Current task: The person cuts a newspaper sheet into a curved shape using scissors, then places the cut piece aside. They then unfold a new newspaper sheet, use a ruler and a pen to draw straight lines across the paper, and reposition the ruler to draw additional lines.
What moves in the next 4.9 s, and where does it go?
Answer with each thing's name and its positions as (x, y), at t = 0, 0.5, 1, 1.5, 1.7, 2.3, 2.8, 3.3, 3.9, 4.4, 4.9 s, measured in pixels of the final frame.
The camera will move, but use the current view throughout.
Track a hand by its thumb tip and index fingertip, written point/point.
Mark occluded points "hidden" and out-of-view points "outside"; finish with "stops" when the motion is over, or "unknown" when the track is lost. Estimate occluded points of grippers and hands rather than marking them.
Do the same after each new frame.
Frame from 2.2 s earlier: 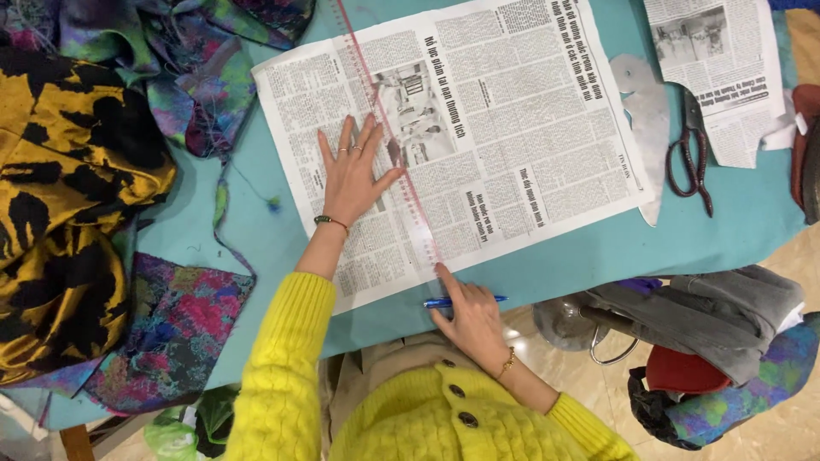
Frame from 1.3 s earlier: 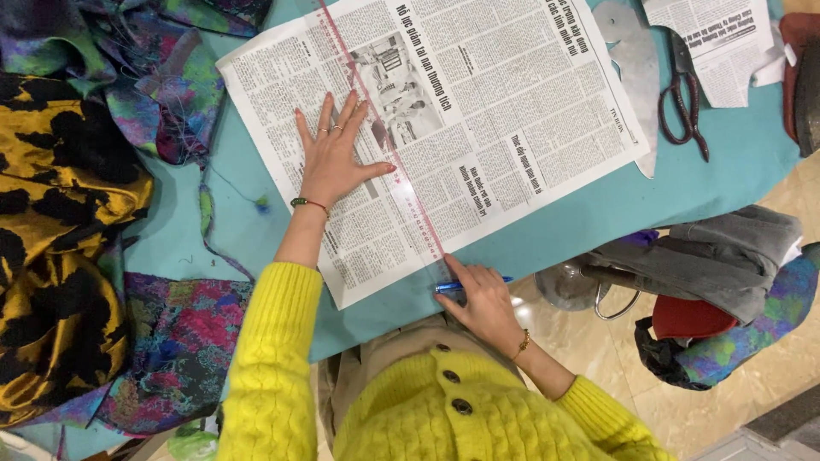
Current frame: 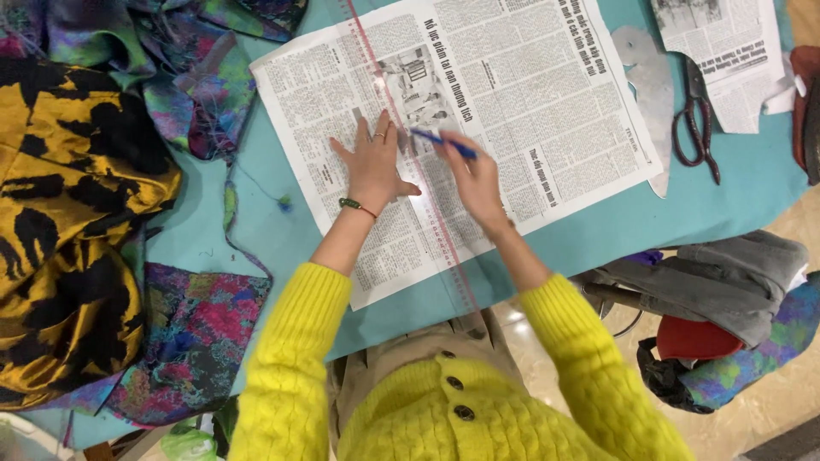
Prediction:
clear ruler with red markings: (405, 154) (406, 151) (408, 157) (408, 155) (411, 154) (405, 152) (412, 147) (524, 182) (541, 235) (591, 176) (559, 218)
blue pen: (443, 142) (429, 138) (487, 261) (477, 240) (439, 151) (427, 151) (487, 212) (607, 289) (622, 337) (647, 310) (628, 326)
large newspaper sheet: (455, 131) (455, 131) (455, 131) (455, 131) (455, 131) (455, 131) (455, 131) (455, 131) (455, 131) (461, 114) (463, 110)
left hand: (418, 194)/(393, 129) (417, 200)/(392, 127) (420, 197)/(394, 126) (420, 199)/(395, 125) (420, 200)/(395, 126) (422, 201)/(394, 127) (432, 178)/(393, 131) (518, 249)/(531, 205) (511, 235)/(526, 222) (520, 216)/(533, 215) (539, 180)/(530, 141)
right hand: (447, 152)/(440, 140) (424, 146)/(418, 137) (485, 264)/(474, 254) (466, 242)/(465, 241) (424, 151)/(433, 158) (427, 158)/(421, 149) (443, 223)/(466, 207) (591, 277)/(593, 280) (606, 325)/(602, 331) (635, 292)/(628, 305) (612, 312)/(611, 322)

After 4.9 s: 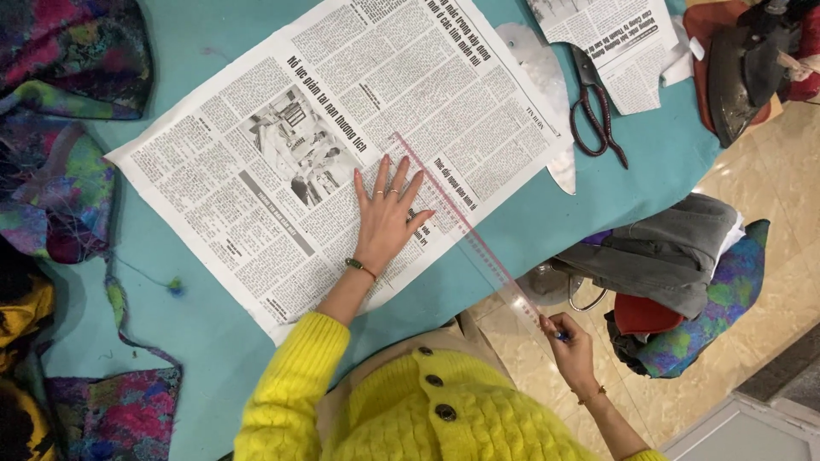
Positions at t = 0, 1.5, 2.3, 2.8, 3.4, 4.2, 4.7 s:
clear ruler with red markings: (470, 239) (479, 249) (484, 259) (485, 261) (526, 295) (554, 295) (555, 296)
blue pen: (559, 333) (495, 181) (403, 115) (426, 104) (503, 243) (533, 258) (535, 259)
left hand: (436, 211)/(421, 170) (435, 211)/(423, 177) (436, 211)/(421, 180) (436, 214)/(421, 181) (481, 255)/(480, 215) (482, 262)/(477, 221) (483, 266)/(477, 225)
right hand: (542, 321)/(544, 331) (514, 164)/(489, 170) (391, 113)/(394, 115) (414, 108)/(418, 108) (482, 251)/(491, 222) (508, 264)/(512, 235) (508, 266)/(513, 237)

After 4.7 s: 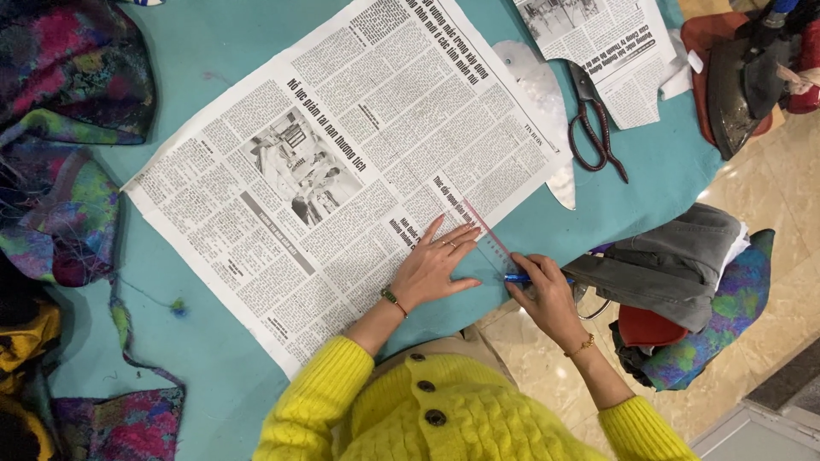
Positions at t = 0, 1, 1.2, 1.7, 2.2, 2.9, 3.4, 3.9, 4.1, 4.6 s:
clear ruler with red markings: (556, 316) (547, 318) (540, 314) (540, 313) (526, 291) (499, 248) (491, 233) (477, 230) (465, 225) (452, 226)
blue pen: (536, 278) (521, 209) (494, 185) (491, 183) (496, 215) (487, 229) (506, 233) (503, 234) (490, 230) (486, 242)
large newspaper sheet: (347, 168) (347, 168) (347, 168) (347, 168) (347, 168) (339, 160) (322, 150) (326, 152) (346, 167) (347, 179)
left hand: (483, 285)/(477, 244) (482, 287)/(474, 248) (484, 288)/(475, 249) (484, 287)/(474, 249) (466, 257)/(453, 210) (419, 209)/(394, 170) (419, 218)/(387, 171) (416, 242)/(415, 243) (426, 264)/(425, 272) (410, 215)/(389, 180)
right hand: (509, 285)/(513, 256) (517, 205)/(505, 202) (485, 182)/(480, 185) (475, 181)/(476, 183) (485, 223)/(486, 210) (462, 239)/(465, 213) (494, 262)/(498, 227) (495, 257)/(497, 228) (479, 254)/(482, 222) (470, 256)/(473, 228)

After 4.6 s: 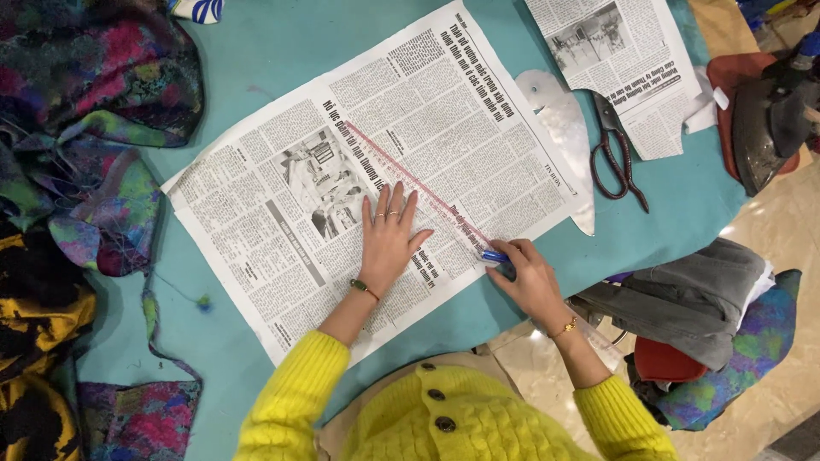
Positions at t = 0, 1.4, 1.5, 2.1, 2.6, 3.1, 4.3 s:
blue pen: (505, 260) (519, 262) (520, 262) (530, 248) (527, 244) (429, 164) (533, 265)
left hand: (433, 229)/(414, 193) (434, 228)/(417, 194) (434, 228)/(417, 194) (453, 229)/(417, 193) (458, 229)/(415, 190) (457, 231)/(418, 196) (441, 220)/(415, 184)
right hand: (488, 273)/(493, 245) (495, 276)/(501, 249) (495, 276)/(501, 249) (523, 250)/(521, 241) (520, 242)/(516, 238) (413, 170)/(431, 178) (505, 272)/(512, 245)

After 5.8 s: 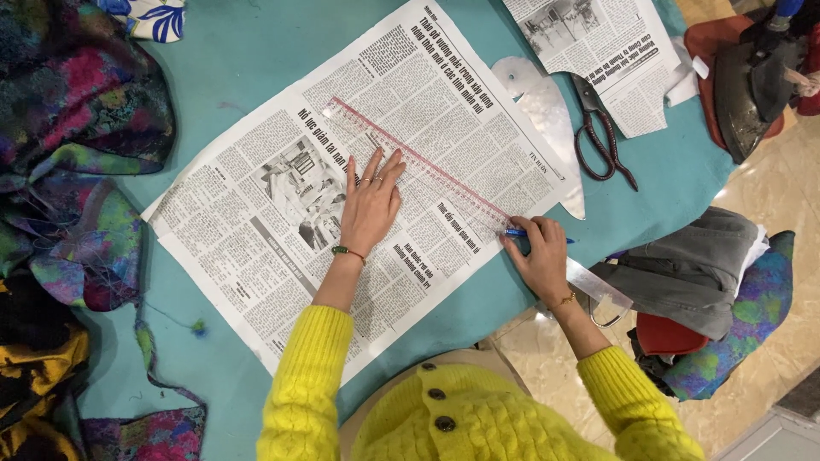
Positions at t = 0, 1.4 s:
left hand: (394, 187)/(405, 164) (414, 172)/(403, 161)
right hand: (502, 237)/(514, 219) (522, 228)/(520, 213)

